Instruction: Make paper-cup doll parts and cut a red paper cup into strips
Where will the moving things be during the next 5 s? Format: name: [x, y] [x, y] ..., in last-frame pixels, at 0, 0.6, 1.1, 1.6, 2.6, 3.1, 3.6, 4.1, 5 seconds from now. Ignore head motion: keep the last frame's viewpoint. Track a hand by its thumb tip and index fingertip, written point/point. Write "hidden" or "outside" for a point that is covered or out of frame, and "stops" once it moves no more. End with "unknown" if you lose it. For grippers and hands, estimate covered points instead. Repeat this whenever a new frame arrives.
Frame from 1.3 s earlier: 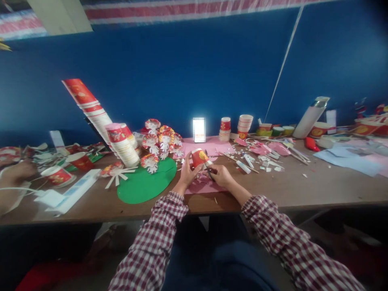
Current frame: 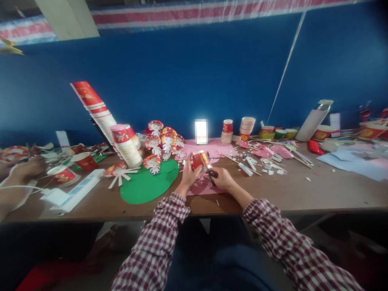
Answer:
red paper cup: [201, 159] [188, 157] [185, 157] [193, 159] [186, 158] [186, 158] [185, 158] [188, 158] [192, 159]
black-handled scissors: [210, 172] [207, 173] [207, 173] [209, 171] hidden [206, 179] stops
left hand: [202, 166]/[193, 153] [189, 159]/[189, 158] [184, 158]/[188, 158] [197, 162]/[195, 160] [188, 158]/[186, 158] [185, 157]/[187, 158] [181, 156]/[185, 158] [185, 158]/[185, 157] [189, 159]/[190, 158]

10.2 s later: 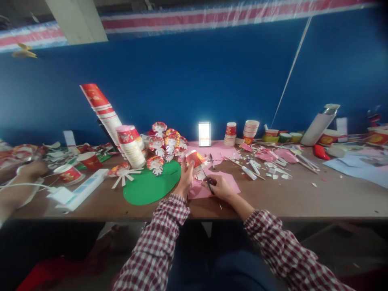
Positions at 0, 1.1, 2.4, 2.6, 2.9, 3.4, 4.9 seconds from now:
left hand: [193, 161]/[188, 156] [188, 160]/[190, 158] [194, 161]/[194, 161] [194, 161]/[194, 160] [195, 161]/[194, 158] stops

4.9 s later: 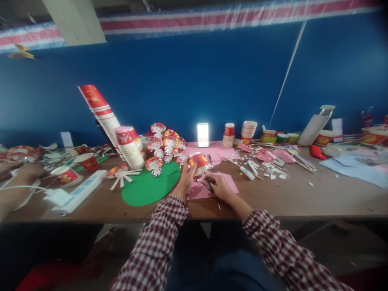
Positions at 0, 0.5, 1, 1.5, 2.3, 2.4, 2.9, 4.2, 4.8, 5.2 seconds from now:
red paper cup: [199, 162] [201, 164] [202, 165] [203, 165] [192, 160] [188, 160] stops
left hand: [197, 164]/[191, 157] [199, 165]/[193, 158] [200, 165]/[194, 158] [201, 166]/[195, 158] [189, 160]/[188, 158] [184, 159]/[187, 158] [179, 159]/[187, 158] stops

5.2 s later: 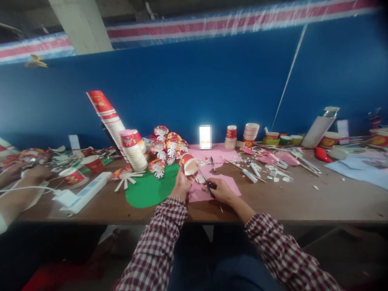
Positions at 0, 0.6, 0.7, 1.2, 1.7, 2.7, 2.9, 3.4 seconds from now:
red paper cup: [189, 164] [190, 164] [190, 164] [192, 164] [195, 163] [197, 165] stops
left hand: [181, 162]/[189, 160] [185, 163]/[190, 161] [184, 163]/[189, 161] [184, 162]/[191, 162] [189, 162]/[193, 161] [192, 163]/[195, 163] stops

